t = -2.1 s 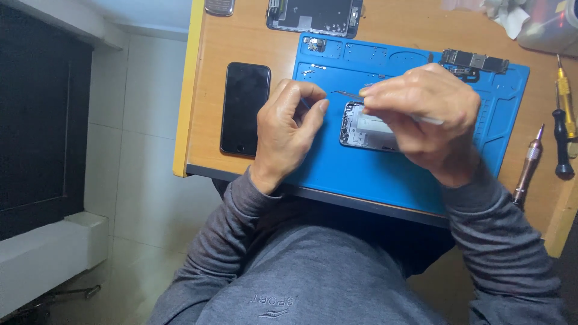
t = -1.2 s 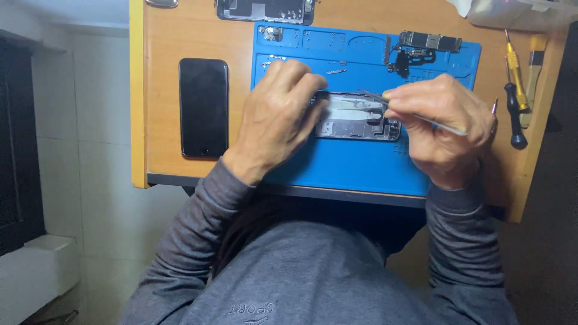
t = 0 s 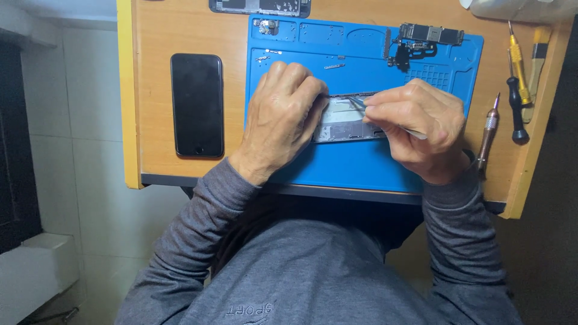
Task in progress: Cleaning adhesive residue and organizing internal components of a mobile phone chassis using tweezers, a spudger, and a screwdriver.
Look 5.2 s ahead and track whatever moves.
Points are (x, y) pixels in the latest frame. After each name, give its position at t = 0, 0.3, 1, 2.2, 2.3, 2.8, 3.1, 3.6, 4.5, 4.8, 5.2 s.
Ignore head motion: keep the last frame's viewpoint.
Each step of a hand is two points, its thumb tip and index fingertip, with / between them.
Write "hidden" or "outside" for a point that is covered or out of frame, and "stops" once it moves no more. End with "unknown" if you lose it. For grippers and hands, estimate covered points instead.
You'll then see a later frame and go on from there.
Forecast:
metal tweezers: (387, 117) (386, 118) (398, 114) (396, 114) (396, 113) (398, 112) (400, 113) (476, 153) (487, 131) (489, 127) (487, 116)
copper-colored precision screwdriver: (489, 135) (489, 135) (489, 135) (489, 135) (489, 135) (489, 135) (489, 135) (489, 135) (489, 135) (505, 144) (519, 144)
left hand: (324, 96)/(320, 91) (335, 95)/(329, 92) (343, 87)/(336, 91) (340, 88)/(336, 92) (339, 89)/(337, 92) (341, 92)/(337, 93) (338, 94)/(336, 94) (342, 94)/(338, 94) (301, 144)/(295, 138) stops
right hand: (366, 114)/(368, 110) (365, 114)/(367, 111) (376, 112)/(380, 108) (373, 111)/(378, 104) (374, 110)/(377, 104) (373, 111)/(379, 104) (376, 109)/(383, 104) (447, 144)/(466, 136) (478, 143)/(486, 114) (494, 147)/(508, 125) (517, 155)/(525, 141)

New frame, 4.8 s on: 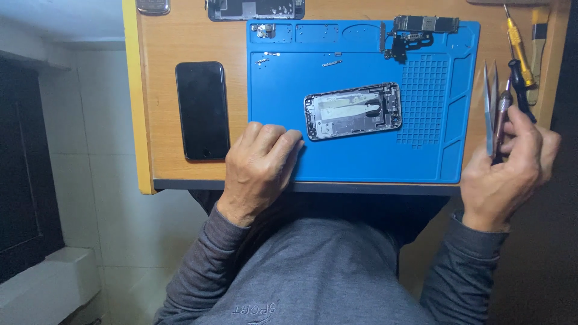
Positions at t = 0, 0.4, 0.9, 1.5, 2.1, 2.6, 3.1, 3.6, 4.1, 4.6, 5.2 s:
metal tweezers: (490, 110) (491, 95) stops
copper-colored precision screwdriver: (501, 121) (515, 120) (522, 124) (433, 85) (344, 19) (299, 79) (300, 81) (316, 77) (448, 93) (474, 94) (479, 84)
open phone chassis: (353, 112) (353, 112) (353, 112) (353, 112) (353, 112) (353, 112) (353, 112) (342, 117) (362, 111) (362, 104) (360, 109)
left hand: (301, 140)/(296, 135) (301, 139)/(295, 135) (301, 138)/(294, 136) (303, 135)/(293, 136) (310, 139)/(295, 133) (304, 135)/(297, 132) (304, 135)/(296, 131) (305, 131)/(299, 130) (328, 144)/(323, 92) (335, 119)/(334, 75) (348, 80)/(354, 84)
right hand: (499, 130)/(511, 107) (523, 137)/(530, 121) (533, 133)/(540, 128) (470, 105)/(461, 79) (387, 43)/(375, 23) (320, 89)/(311, 80) (319, 87)/(308, 81) (331, 85)/(322, 79) (428, 115)/(424, 103) (455, 112)/(445, 105) (462, 109)/(450, 104)

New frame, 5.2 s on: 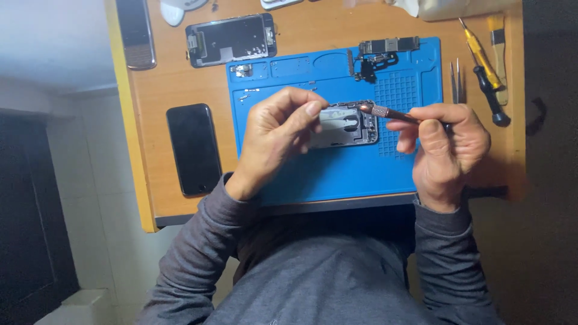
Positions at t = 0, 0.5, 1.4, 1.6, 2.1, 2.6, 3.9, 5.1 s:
copper-colored precision screwdriver: (394, 115) (380, 114) (375, 119) (374, 121) (371, 121) (371, 124) (374, 125) (376, 136)
left hand: (315, 106)/(323, 108) (309, 104)/(322, 111) (307, 101)/(313, 111) (307, 102)/(312, 112) (310, 104)/(312, 118) (311, 107)/(313, 120) (314, 113)/(315, 127) (314, 147)/(295, 104)
right hand: (426, 119)/(417, 115) (409, 120)/(403, 112) (402, 131)/(397, 117) (399, 134)/(394, 120) (395, 135)/(392, 121) (395, 136)/(392, 125) (398, 130)/(395, 122) (391, 148)/(394, 138)

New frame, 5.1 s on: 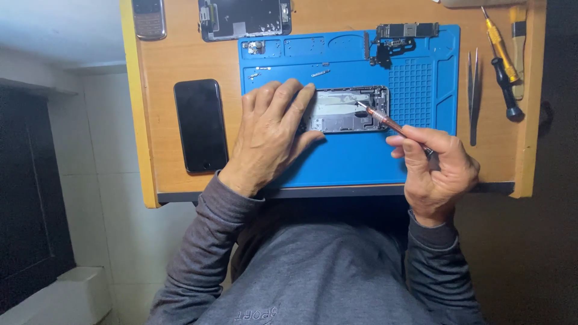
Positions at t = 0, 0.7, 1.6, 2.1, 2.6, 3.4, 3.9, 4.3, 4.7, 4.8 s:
copper-colored precision screwdriver: (391, 125) (380, 118) (375, 116) (374, 116) (374, 117) (371, 117) (370, 119) (370, 118) stops
right hand: (406, 137)/(410, 127) (382, 129)/(388, 119) (378, 128)/(383, 120) (378, 129)/(382, 119) (377, 128)/(380, 118) (373, 127)/(376, 121) (365, 130)/(374, 114) (369, 123)/(375, 114) (369, 121)/(390, 110) (372, 119)/(386, 116)

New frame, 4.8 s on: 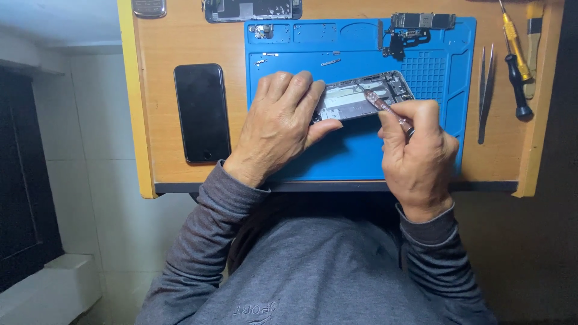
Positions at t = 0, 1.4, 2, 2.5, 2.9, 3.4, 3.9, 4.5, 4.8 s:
copper-colored precision screwdriver: (386, 108) (381, 110) stops
right hand: (384, 113)/(398, 110) (382, 116)/(392, 107) (379, 117)/(393, 110) (376, 118)/(394, 106) (372, 114)/(385, 114) (375, 117)/(389, 111) (378, 116)/(389, 110) (374, 108)/(385, 125) (382, 116)/(391, 114)

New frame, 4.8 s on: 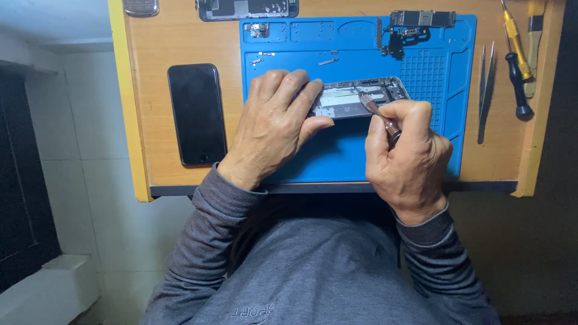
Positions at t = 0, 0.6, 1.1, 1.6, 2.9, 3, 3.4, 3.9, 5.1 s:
copper-colored precision screwdriver: (377, 111) (378, 111) (375, 110) (390, 116) (308, 90) (297, 91) (293, 90) (291, 90) (303, 92)
open phone chassis: (359, 99) (359, 99) (360, 99) (356, 102) (387, 99) stops
left hand: (333, 124)/(318, 85) (333, 124)/(318, 85) (335, 125)/(318, 84) (331, 130)/(319, 84) (311, 127)/(285, 141) (311, 126)/(285, 140) (308, 125)/(284, 139) (230, 107)/(234, 89) (273, 102)/(274, 104)
right hand: (382, 116)/(391, 115) (375, 112)/(390, 104) (377, 109)/(389, 121) (391, 114)/(398, 114) (315, 101)/(309, 94) (304, 99)/(296, 93) (301, 95)/(291, 90) (301, 95)/(289, 90) (312, 101)/(305, 95)

